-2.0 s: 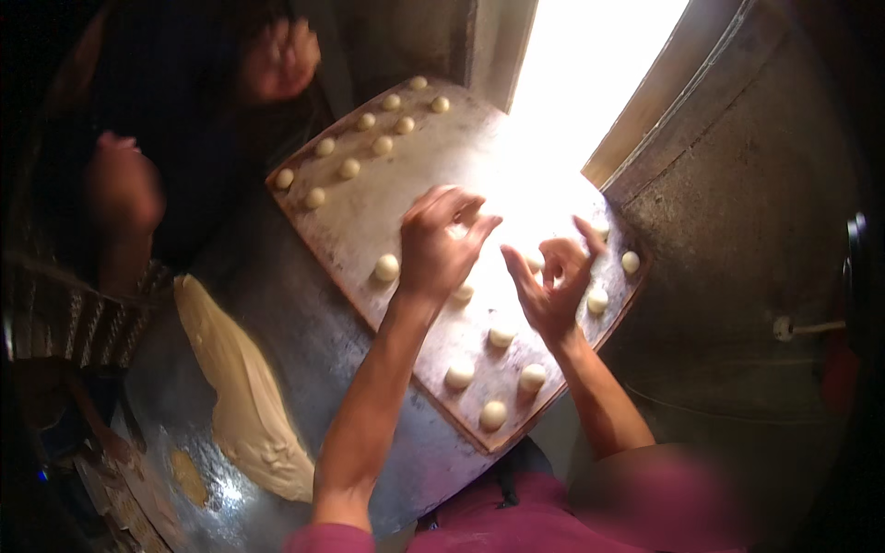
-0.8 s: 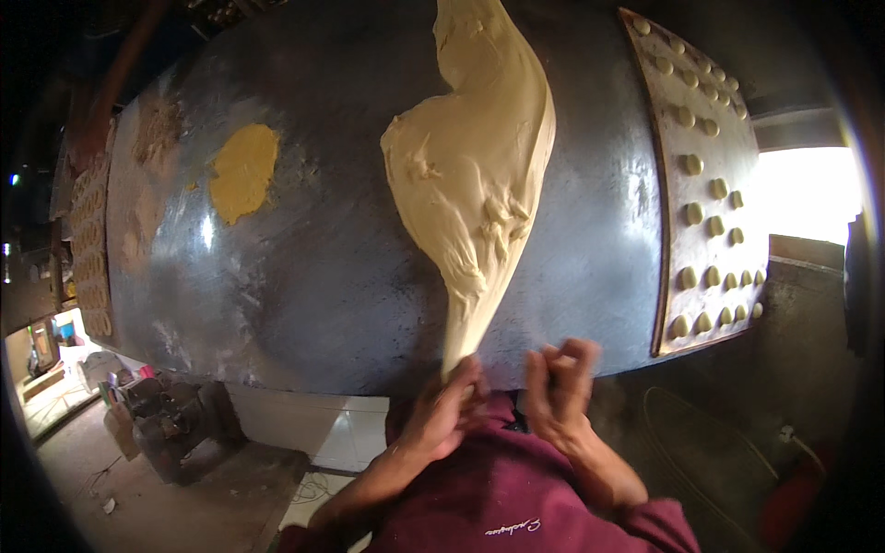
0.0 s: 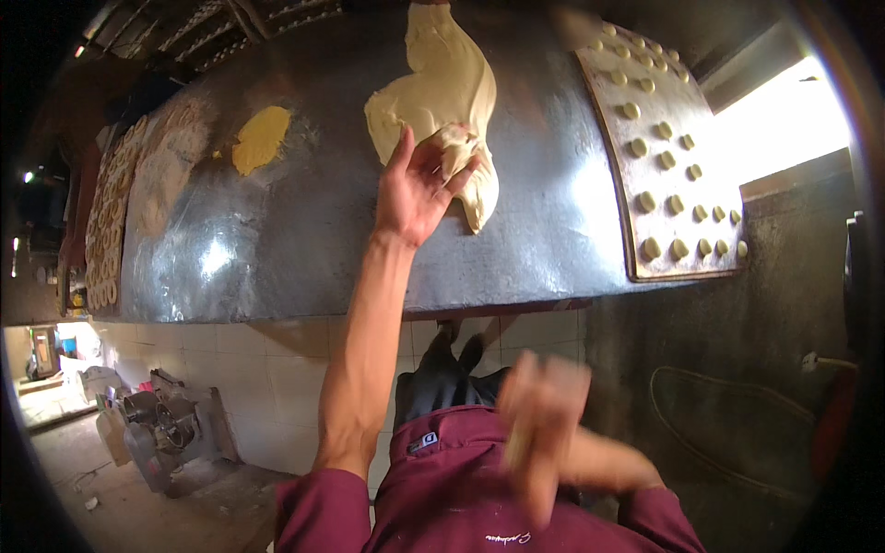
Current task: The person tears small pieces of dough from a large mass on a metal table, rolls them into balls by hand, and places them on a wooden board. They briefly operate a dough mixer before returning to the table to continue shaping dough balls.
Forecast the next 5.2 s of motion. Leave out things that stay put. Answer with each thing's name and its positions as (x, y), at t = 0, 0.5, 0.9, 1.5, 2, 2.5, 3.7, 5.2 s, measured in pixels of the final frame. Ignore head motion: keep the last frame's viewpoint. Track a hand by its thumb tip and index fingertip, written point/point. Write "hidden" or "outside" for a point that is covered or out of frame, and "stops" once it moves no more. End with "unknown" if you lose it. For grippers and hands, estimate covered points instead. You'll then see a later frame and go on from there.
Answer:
large dough mass: (440, 100) (439, 119) stops
small dough ball: hidden hidden hidden hidden hidden (671, 128) (707, 149) (707, 149)
small dough ball: hidden hidden hidden hidden (531, 238) (704, 204) (712, 172) (712, 172)
left hand: (413, 139)/(455, 135) (443, 264)/(443, 248) (415, 283)/(418, 273) (414, 272)/(419, 266) (353, 254)/(354, 245) (677, 135)/(684, 113) (465, 237)/(487, 240) (400, 255)/(401, 244)
right hand: (469, 380)/(495, 300) (496, 253)/(496, 210) (529, 256)/(507, 224) (521, 230)/(503, 186) (530, 235)/(537, 187) (702, 180)/(762, 205) (564, 266)/(589, 261) (536, 231)/(534, 198)

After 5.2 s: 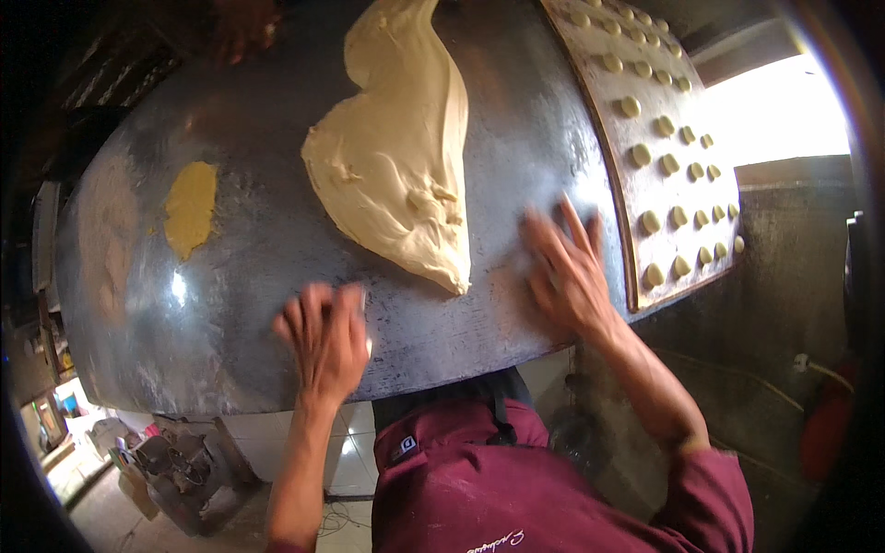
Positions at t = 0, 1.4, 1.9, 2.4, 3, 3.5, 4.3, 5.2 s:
small dough ball: (365, 347) (337, 317) (337, 317) hidden hidden hidden (764, 123) hidden
small dough ball: hidden (506, 237) (497, 267) (488, 294) hidden hidden (776, 180) hidden
left hand: (379, 320)/(377, 308) (398, 270)/(367, 255) (131, 285)/(97, 283) (380, 303)/(369, 292) (358, 313)/(357, 309) (342, 310)/(337, 299) (755, 138)/(752, 124) (333, 403)/(309, 388)
right hand: (528, 271)/(524, 234) (528, 276)/(531, 260) (433, 181)/(421, 150) (495, 293)/(500, 262) (516, 228)/(513, 185) (483, 241)/(482, 198) (763, 162)/(792, 177) (223, 270)/(203, 213)

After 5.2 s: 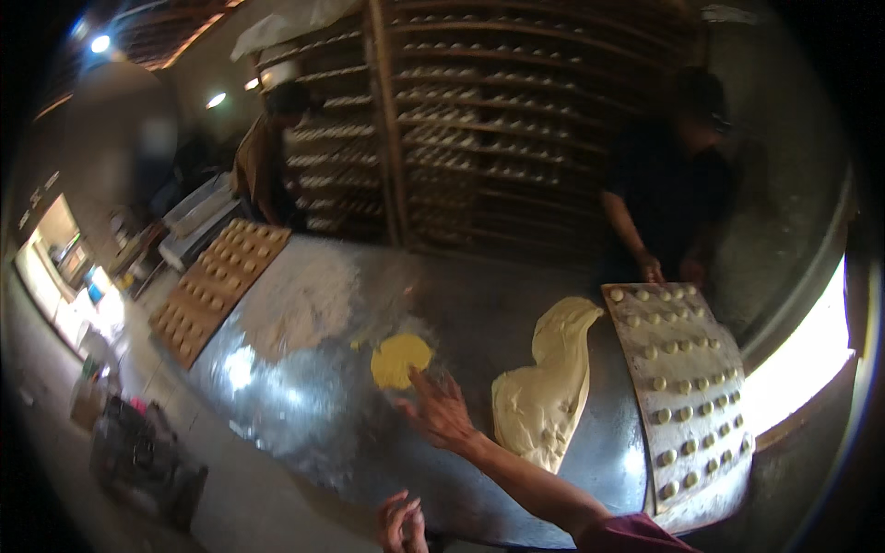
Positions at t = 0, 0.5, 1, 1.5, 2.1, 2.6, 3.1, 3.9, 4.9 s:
left hand: (418, 516)/(407, 500) (382, 503)/(377, 451) outside outside outside (398, 345)/(399, 281) (358, 481)/(351, 463) stops
right hand: (406, 407)/(417, 370) (415, 507)/(390, 475) outside outside (574, 529)/(587, 502) (578, 518)/(588, 514) (576, 525)/(588, 519) (583, 522)/(590, 519) (586, 522)/(593, 518)

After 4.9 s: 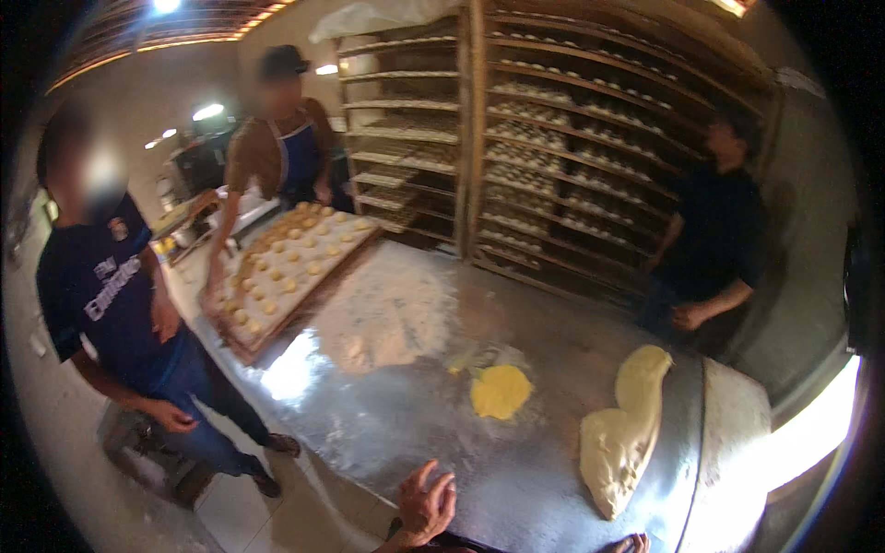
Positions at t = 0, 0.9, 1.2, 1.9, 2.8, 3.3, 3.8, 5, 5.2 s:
left hand: (453, 490)/(450, 477) outside/(665, 552) unknown
right hand: (632, 539)/(637, 537) outside unknown

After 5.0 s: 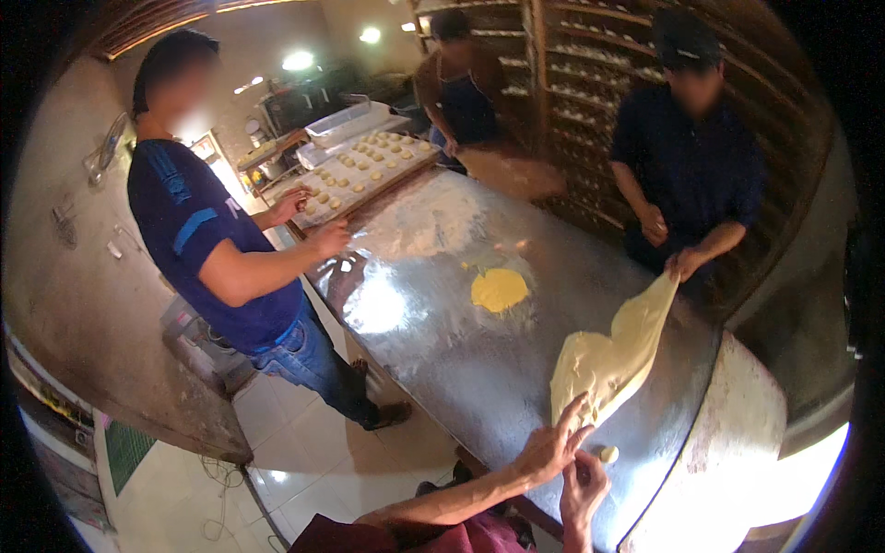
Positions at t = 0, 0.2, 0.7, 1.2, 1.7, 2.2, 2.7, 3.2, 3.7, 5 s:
small dough ball: (607, 453) (607, 453) (607, 453) (607, 453) (607, 453) (583, 451) (558, 449) hidden hidden (645, 515)
left hand: (582, 431)/(578, 396) (524, 353)/(506, 337) (499, 433)/(511, 430) (508, 422)/(514, 419) (531, 372)/(527, 341) (585, 339)/(580, 307) (504, 400)/(528, 387) (499, 418)/(504, 418) (506, 429)/(509, 429) (552, 469)/(554, 453)
right hand: (568, 462)/(572, 454) (577, 463)/(580, 459) (567, 490)/(580, 483) (588, 443)/(607, 422) (589, 487)/(604, 488) (567, 396)/(580, 379) (548, 454)/(560, 441) (594, 466)/(606, 443) (579, 455)/(592, 430) (575, 481)/(592, 477)

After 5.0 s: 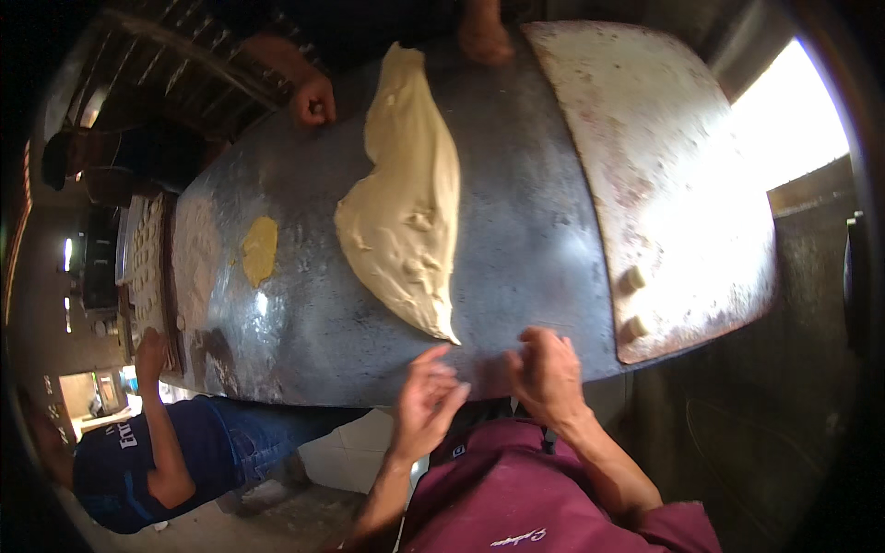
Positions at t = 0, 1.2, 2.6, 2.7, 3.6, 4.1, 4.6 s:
large dough mass: (404, 205) (379, 226) (405, 213) (405, 213) (405, 213) (405, 213) (386, 211)
small dough ball: hidden hidden hidden hidden (351, 329) (671, 272) (671, 272)
small dough ball: hidden (406, 421) (514, 343) (522, 324) (496, 309) (672, 315) (672, 315)
left hand: (464, 380)/(452, 361) (410, 313)/(434, 300) (383, 356)/(386, 359) (378, 351)/(381, 354) (378, 311)/(363, 295) (656, 336)/(652, 284) (413, 331)/(445, 321)
right hand: (512, 354)/(524, 338) (382, 450)/(389, 407) (488, 322)/(477, 287) (494, 312)/(483, 277) (486, 320)/(515, 277) (687, 349)/(711, 353) (425, 394)/(433, 381)

